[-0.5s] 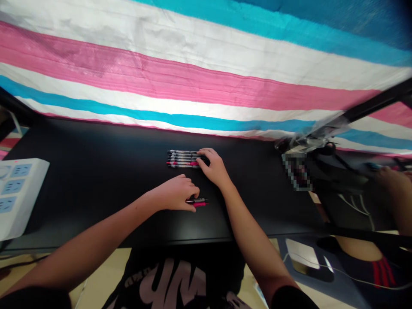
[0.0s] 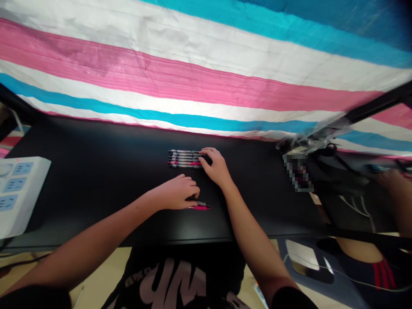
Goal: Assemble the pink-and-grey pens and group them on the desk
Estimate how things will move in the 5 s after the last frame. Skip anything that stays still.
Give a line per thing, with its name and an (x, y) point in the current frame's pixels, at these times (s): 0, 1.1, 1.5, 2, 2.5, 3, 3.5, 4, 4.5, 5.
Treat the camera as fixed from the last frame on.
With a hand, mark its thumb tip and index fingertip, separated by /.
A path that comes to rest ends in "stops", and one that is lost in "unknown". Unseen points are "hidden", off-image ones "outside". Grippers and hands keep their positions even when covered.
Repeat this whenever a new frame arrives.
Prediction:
grey pen with black grip: (192, 203) (190, 164) (190, 161) (189, 161) (190, 161) (190, 161) (193, 160) (200, 154) (212, 158) (196, 158)
left hand: (197, 203)/(193, 200) (187, 166)/(187, 167) (186, 164)/(184, 167) stops
right hand: (201, 158)/(198, 154) (196, 159)/(198, 164) (195, 162)/(193, 157) (193, 163)/(193, 160) (194, 162)/(195, 163) (194, 161)/(196, 164) (199, 158)/(201, 156) (214, 146)/(214, 147) (214, 155)/(215, 151) (200, 157)/(199, 158)

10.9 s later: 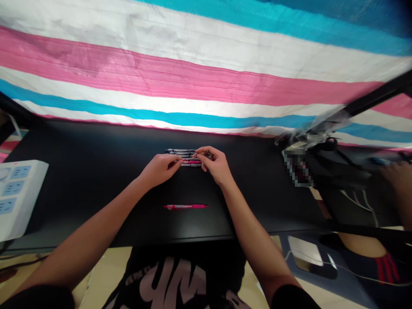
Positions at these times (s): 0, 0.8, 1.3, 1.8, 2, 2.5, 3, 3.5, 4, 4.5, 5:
grey pen with black grip: (191, 158) (190, 159) (191, 157) (206, 155) (197, 153) (190, 157) (186, 158) stops
left hand: (181, 162)/(182, 165) (182, 161)/(181, 164) (181, 161)/(181, 165) (182, 161)/(181, 163) (181, 160)/(181, 163) (182, 161)/(181, 163) (183, 162)/(180, 165) (178, 156)/(177, 157) (179, 157)/(180, 156) (173, 152)/(175, 152) (173, 151)/(176, 149)
right hand: (196, 154)/(196, 153) (193, 157)/(193, 157) (196, 155)/(192, 156) (210, 144)/(202, 149) (211, 144)/(202, 148) (202, 149)/(196, 152) (191, 160)/(190, 157) (199, 152)/(198, 151) (194, 157)/(195, 154) (196, 157)/(196, 155) (198, 155)/(196, 154)

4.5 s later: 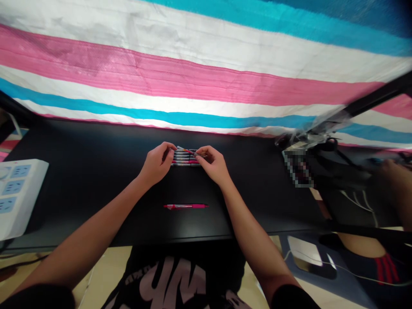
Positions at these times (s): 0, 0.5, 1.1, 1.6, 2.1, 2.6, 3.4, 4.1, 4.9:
left hand: (173, 151)/(176, 151) (173, 151)/(176, 149) (177, 151)/(177, 150) (177, 151)/(177, 150) (179, 155)/(178, 154) (181, 159)/(181, 159) stops

